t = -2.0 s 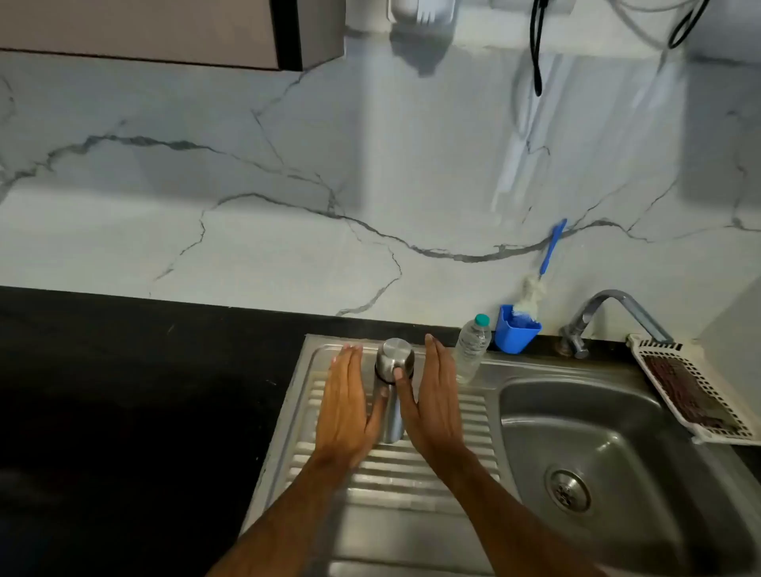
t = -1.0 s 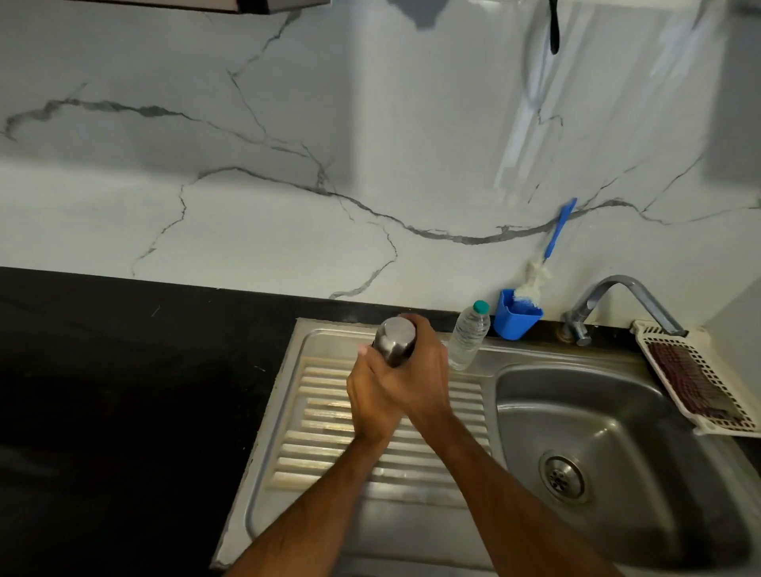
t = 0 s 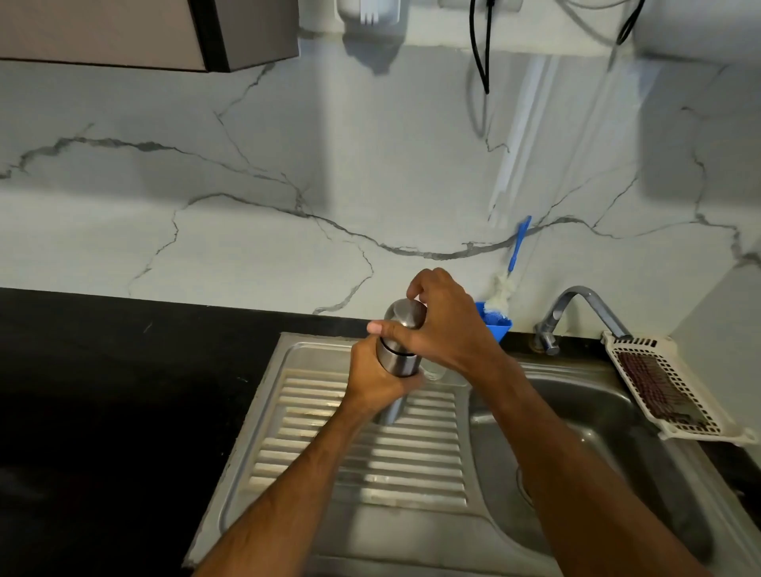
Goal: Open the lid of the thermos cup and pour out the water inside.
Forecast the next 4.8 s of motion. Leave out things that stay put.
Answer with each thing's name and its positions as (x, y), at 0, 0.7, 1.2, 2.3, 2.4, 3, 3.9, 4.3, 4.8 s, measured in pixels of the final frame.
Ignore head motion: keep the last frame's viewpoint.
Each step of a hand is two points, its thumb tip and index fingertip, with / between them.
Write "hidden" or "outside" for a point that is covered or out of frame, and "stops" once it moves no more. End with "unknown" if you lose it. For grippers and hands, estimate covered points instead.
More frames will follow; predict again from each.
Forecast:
stainless steel thermos body: (395, 378) (390, 376) (391, 373) (367, 360) (368, 362) (374, 362) (387, 365) stops
steel thermos cup lid: (404, 321) (397, 320) (395, 316) (426, 390) (426, 401) (432, 415) stops
black thermos stopper: hidden hidden hidden (369, 314) (369, 316) (377, 318) (393, 311) stops
left hand: (423, 375)/(409, 347) (416, 376)/(402, 343) (418, 371)/(403, 343) (389, 361)/(373, 329) (389, 363)/(373, 330) (397, 364)/(375, 333) (408, 372)/(398, 346) (423, 369)/(406, 336) (416, 372)/(401, 344)
right hand: (373, 326)/(411, 303) (398, 337)/(382, 298) (370, 337)/(394, 300) (423, 402)/(427, 386) (422, 412)/(427, 394) (412, 311)/(415, 329) (365, 324)/(386, 304) (379, 309)/(420, 314) (366, 314)/(424, 312)

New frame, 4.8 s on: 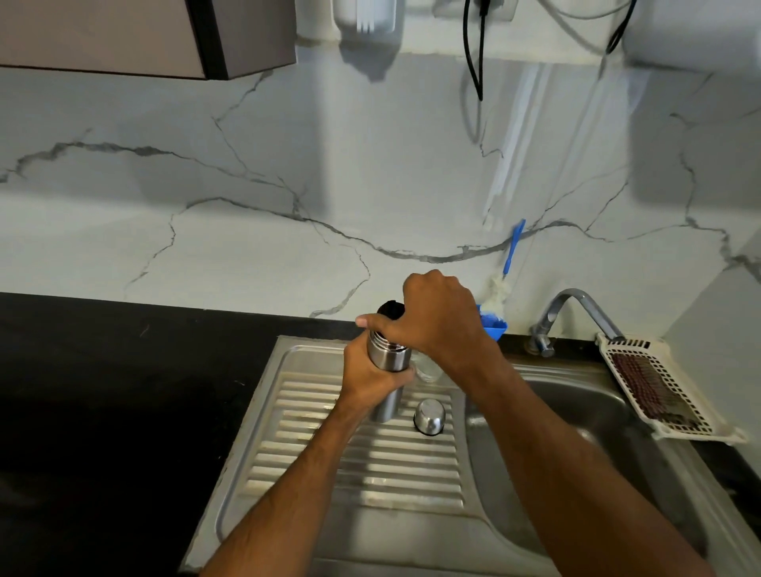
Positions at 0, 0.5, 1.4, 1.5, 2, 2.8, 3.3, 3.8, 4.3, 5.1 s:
stainless steel thermos body: (388, 370) (388, 374) (392, 378) (392, 376) (371, 353) (368, 349) (386, 333) (455, 324) (523, 343) (555, 402)
black thermos stopper: (391, 312) (393, 315) (397, 318) (403, 308) (424, 405) (418, 452) stops
left hand: (412, 374)/(397, 347) (413, 379)/(400, 350) (417, 384)/(404, 352) (416, 384)/(404, 351) (394, 364)/(377, 332) (391, 359)/(373, 325) (412, 341)/(391, 310) (480, 338)/(458, 306) (556, 355)/(522, 331) (582, 409)/(556, 400)
right hand: (363, 316)/(419, 314) (365, 327)/(411, 315) (383, 338)/(388, 306) (394, 324)/(392, 291) (421, 417)/(418, 394) (420, 458)/(419, 440) (385, 388)/(412, 341) (433, 372)/(449, 334) (514, 389)/(524, 357) (565, 444)/(570, 407)

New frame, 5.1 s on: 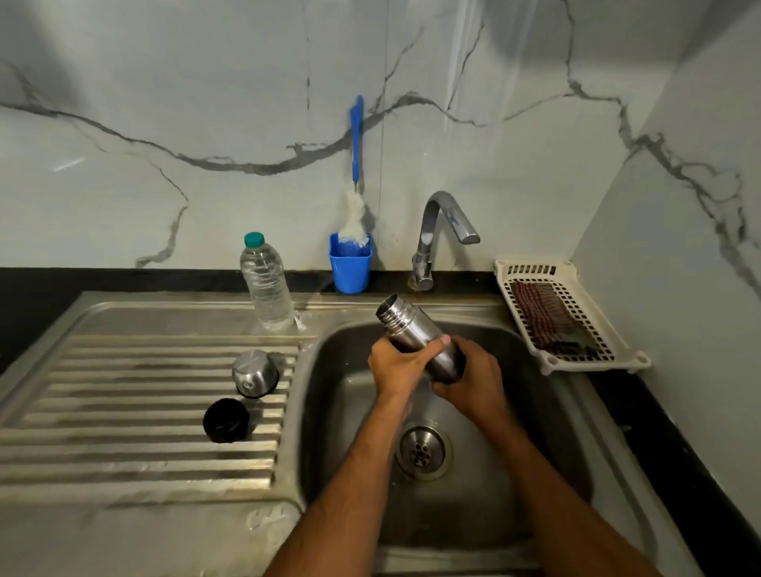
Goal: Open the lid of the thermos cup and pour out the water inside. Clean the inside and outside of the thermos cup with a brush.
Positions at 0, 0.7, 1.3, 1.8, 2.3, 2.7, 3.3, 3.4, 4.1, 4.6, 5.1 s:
stainless steel thermos body: (420, 339) (448, 366) (451, 363) (453, 360) (455, 358) (455, 356) (454, 351) (454, 350) (445, 344) (441, 345) (413, 331)
left hand: (446, 343)/(420, 337) (457, 351)/(435, 355) (456, 348)/(438, 353) (453, 346)/(439, 352) (452, 345)/(438, 352) (451, 344)/(438, 352) (448, 341)/(439, 350) (446, 341)/(437, 349) (427, 332)/(434, 347) (426, 332)/(430, 344) (441, 331)/(409, 323)
right hand: (432, 391)/(443, 345) (457, 394)/(466, 350) (462, 390)/(467, 343) (465, 387)/(468, 338) (466, 388)/(470, 336) (465, 385)/(469, 338) (463, 381)/(469, 333) (461, 379)/(468, 330) (453, 365)/(457, 322) (452, 364)/(457, 320) (418, 376)/(431, 346)

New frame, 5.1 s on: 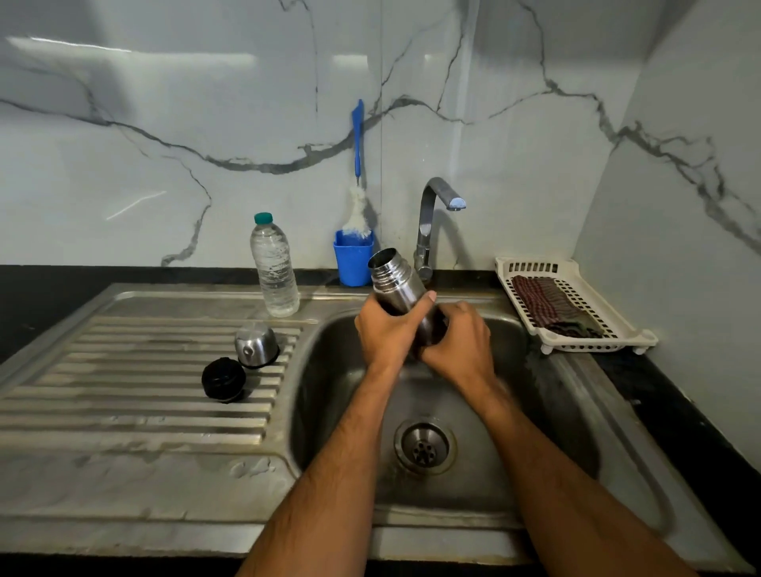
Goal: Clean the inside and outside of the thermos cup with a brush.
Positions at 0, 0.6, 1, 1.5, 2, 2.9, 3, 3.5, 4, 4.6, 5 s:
stainless steel thermos body: (408, 301) (338, 290) (339, 298) (340, 300) (345, 302) (363, 322) (364, 325) (383, 314) (385, 307) (371, 289) (366, 283)
blue and white bottle brush: (358, 184) (358, 184) (358, 184) (359, 187) (367, 161) (422, 123) (431, 132) (416, 201) (442, 217) (474, 332) (471, 319)
left hand: (434, 297)/(403, 292) (362, 282)/(329, 265) (364, 287)/(329, 267) (365, 290)/(334, 271) (370, 293)/(339, 274) (388, 312)/(359, 295) (389, 315)/(361, 296) (407, 321)/(381, 289) (415, 316)/(385, 277) (398, 318)/(387, 270) (403, 310)/(396, 263)
right hand: (413, 348)/(427, 320) (359, 328)/(359, 297) (372, 219)/(373, 208) (347, 222)/(360, 219) (356, 200)/(363, 193) (387, 184)/(398, 184) (393, 193)/(400, 190) (389, 254)/(399, 228) (421, 203)/(419, 214) (466, 337)/(452, 308) (467, 318)/(465, 325)

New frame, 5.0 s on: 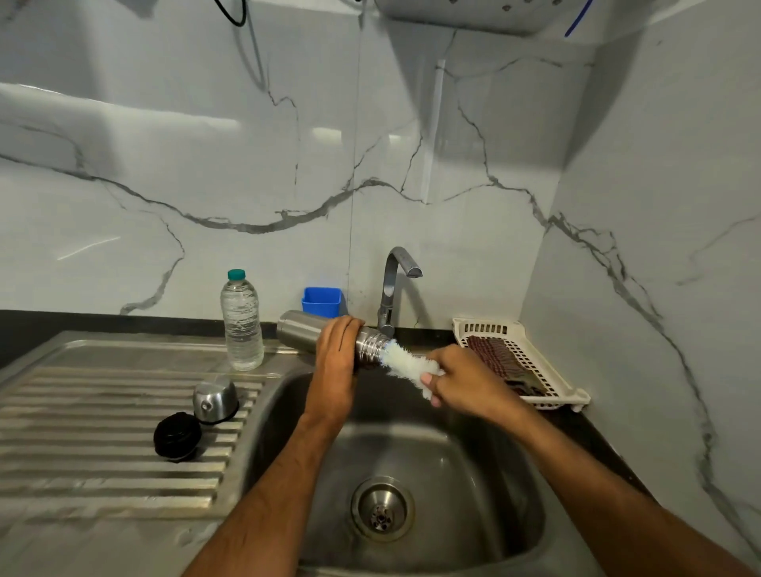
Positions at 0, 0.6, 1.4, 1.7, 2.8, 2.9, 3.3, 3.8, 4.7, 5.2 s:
stainless steel thermos body: (331, 338) (331, 340) (361, 344) (342, 370) (324, 345) (320, 341) (342, 345) (329, 351) (343, 340) (331, 342)
blue and white bottle brush: (426, 375) (416, 373) (424, 382) (419, 402) (393, 383) (387, 393) (410, 384) (394, 393) (406, 378) (398, 386)
left hand: (364, 365)/(360, 320) (364, 370)/(364, 328) (363, 372)/(360, 356) (356, 343)/(344, 360) (348, 336)/(332, 331) (348, 334)/(333, 328) (350, 340)/(342, 342) (356, 343)/(337, 342) (343, 342)/(341, 339) (363, 342)/(347, 334)
right hand: (422, 374)/(421, 381) (412, 380)/(411, 347) (418, 383)/(418, 362) (406, 405)/(424, 382) (402, 403)/(400, 397) (390, 393)/(384, 402) (415, 391)/(413, 388) (401, 403)/(399, 406) (415, 397)/(416, 387) (407, 397)/(405, 397)

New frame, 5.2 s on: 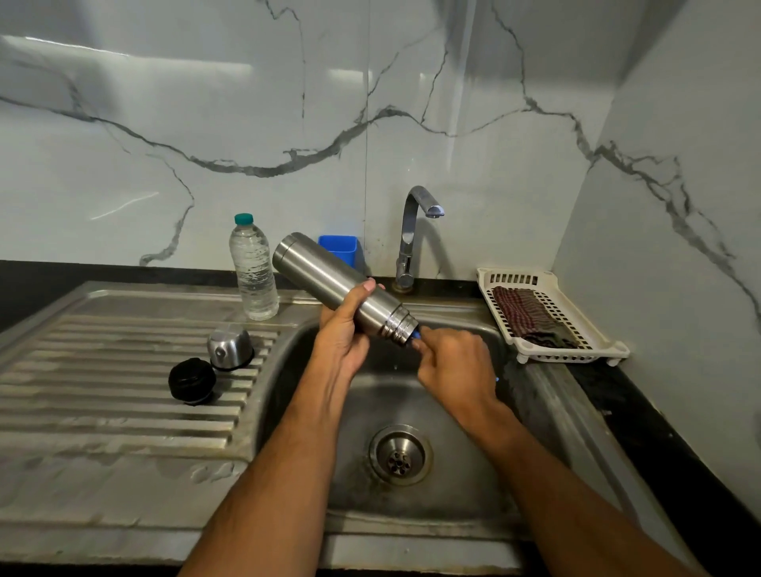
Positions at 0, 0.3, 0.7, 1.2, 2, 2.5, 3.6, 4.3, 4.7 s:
stainless steel thermos body: (344, 289) (336, 282) (352, 281) (324, 285) (314, 291) (304, 286) (324, 289) stops
blue and white bottle brush: (415, 335) (400, 351) (427, 328) (399, 348) (405, 343) (402, 341) (393, 350) (408, 347) (405, 345)
left hand: (377, 288)/(361, 282) (368, 283)/(357, 278) (361, 287)/(357, 280) (362, 286)/(339, 281) (355, 287)/(332, 284) stops
right hand: (425, 346)/(423, 347) (397, 351)/(388, 360) (431, 336)/(429, 334) (410, 357)/(402, 375) (408, 361)/(412, 345) (411, 345)/(406, 355) (402, 348)/(392, 368) (408, 366)/(416, 351) (412, 353)/(406, 360)

